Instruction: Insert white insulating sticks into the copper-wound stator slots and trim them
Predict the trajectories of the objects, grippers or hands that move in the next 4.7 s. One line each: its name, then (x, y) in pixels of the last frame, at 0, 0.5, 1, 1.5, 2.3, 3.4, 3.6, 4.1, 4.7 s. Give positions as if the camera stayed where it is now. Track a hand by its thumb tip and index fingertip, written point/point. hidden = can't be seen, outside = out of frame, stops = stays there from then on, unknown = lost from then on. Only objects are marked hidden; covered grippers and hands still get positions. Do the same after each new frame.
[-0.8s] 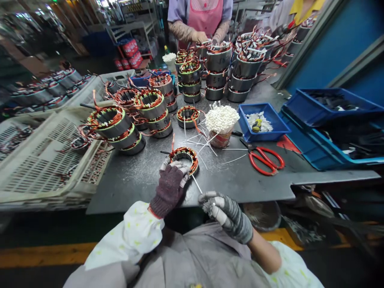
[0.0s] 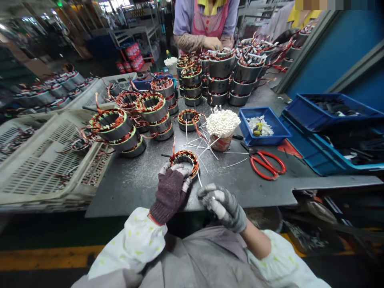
copper-wound stator ring: (184, 166) (184, 164) (183, 165) (181, 164) (182, 165) (185, 168) (193, 174) (198, 177) (195, 175)
red-handled scissors: (261, 161) (261, 161) (261, 161) (261, 161) (261, 161) (261, 161) (261, 161) (260, 159) (269, 181)
white insulating stick: (199, 179) (193, 179) (196, 176) (193, 177) (196, 182) hidden hidden (208, 169) (201, 169)
left hand: (187, 177)/(190, 172) (186, 177)/(189, 171) (189, 174)/(190, 172) (189, 178)/(191, 174) (190, 176)/(192, 173) (190, 183)/(193, 179) (198, 195)/(201, 194) (200, 191)/(201, 189) (193, 185)/(193, 184)
right hand: (210, 199)/(201, 203) (205, 192)/(196, 194) (199, 176)/(202, 180) (196, 178)/(197, 181) unknown

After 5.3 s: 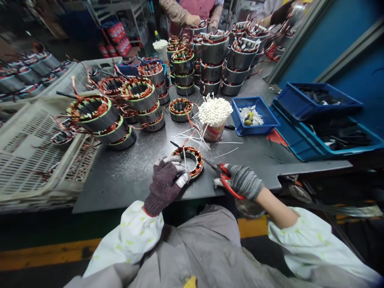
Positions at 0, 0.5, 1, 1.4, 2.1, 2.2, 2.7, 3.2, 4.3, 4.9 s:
copper-wound stator ring: (188, 162) (186, 165) (184, 165) (180, 164) (138, 139) stops
copper-wound stator ring: (181, 110) (181, 110) (181, 110) (181, 110) (180, 111) (178, 111) (172, 118) (183, 161) (179, 161) (182, 157)
red-handled scissors: (223, 175) (223, 173) (239, 159) (254, 148) stops
left hand: (186, 174)/(186, 176) (182, 172)/(185, 170) (174, 170)/(180, 166) (190, 179)/(188, 168) (190, 109)/(184, 104) (193, 114)/(186, 113) (183, 122)/(179, 126) (176, 180)/(189, 169) (184, 173)/(181, 161) (182, 169)/(189, 163)
right hand: (214, 180)/(221, 174) (216, 176)/(223, 166) unknown

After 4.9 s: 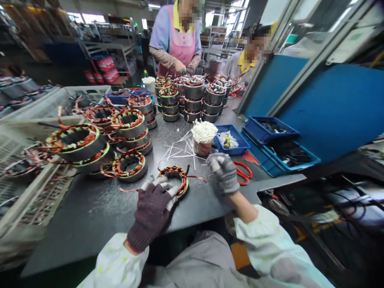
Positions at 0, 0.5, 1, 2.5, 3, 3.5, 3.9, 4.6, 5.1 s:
copper-wound stator ring: (172, 182) (172, 184) (170, 183) (165, 182) (164, 181) (167, 180) (163, 185) stops
white insulating stick: hidden hidden (210, 175) hidden hidden hidden (177, 195) stops
left hand: (173, 195)/(179, 188) (175, 200)/(179, 192) (176, 197)/(178, 186) (166, 191)/(168, 182) (167, 195)/(173, 186) (167, 195)/(172, 186) (167, 196)/(172, 190) stops

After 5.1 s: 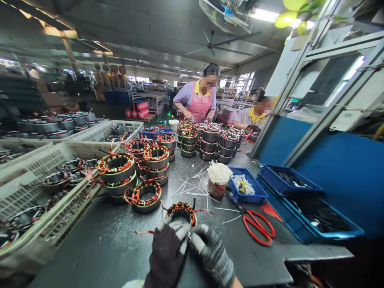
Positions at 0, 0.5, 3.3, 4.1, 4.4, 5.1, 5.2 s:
copper-wound stator ring: (180, 219) (182, 220) (193, 229) (187, 230) (187, 228) (183, 226) (187, 219)
white insulating stick: (190, 234) (191, 232) (201, 233) hidden hidden hidden hidden
left hand: (180, 238)/(188, 230) (185, 235)/(190, 228) (191, 253)/(195, 240) (188, 254)/(194, 246) (184, 249)/(193, 240) (187, 243)/(195, 233) (188, 238)/(192, 228)
right hand: (192, 234)/(189, 238) (195, 234)/(195, 241) (212, 225)/(204, 220) (205, 239)/(200, 234) (194, 245)/(189, 239) unknown

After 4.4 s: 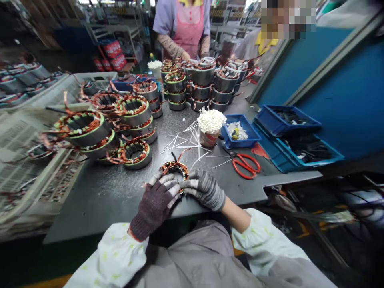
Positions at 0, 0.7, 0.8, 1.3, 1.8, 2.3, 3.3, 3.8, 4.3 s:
copper-wound stator ring: (174, 178) (169, 177) (173, 171) (170, 171) stops
white insulating stick: hidden hidden (207, 152) (181, 175) (186, 191) (183, 177) (183, 176) (183, 181) hidden
left hand: (173, 193)/(181, 185) (174, 189)/(180, 181) (175, 185)/(178, 177) (174, 182)/(176, 178) (174, 182)/(176, 179) (177, 178)/(176, 169) (179, 183)/(182, 176) (182, 181)/(181, 176) (159, 188)/(165, 178)

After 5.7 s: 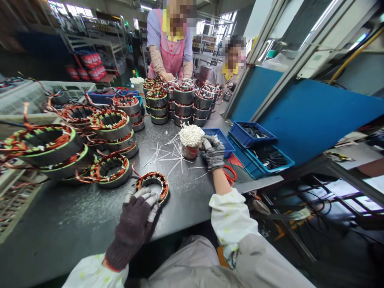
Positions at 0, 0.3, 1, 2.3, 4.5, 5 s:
copper-wound stator ring: (152, 189) (151, 187) (154, 186) (151, 187) (164, 197) (166, 195)
red-handled scissors: (229, 173) (229, 173) (229, 173) (229, 173) (229, 173) (219, 171)
white insulating stick: hidden (200, 151) (168, 201) (163, 207) (171, 199) (172, 192)
left hand: (153, 205)/(159, 198) (157, 201)/(159, 193) (157, 202)/(160, 195) (155, 197)/(154, 189) (167, 216)/(169, 211) (164, 208)/(164, 204)

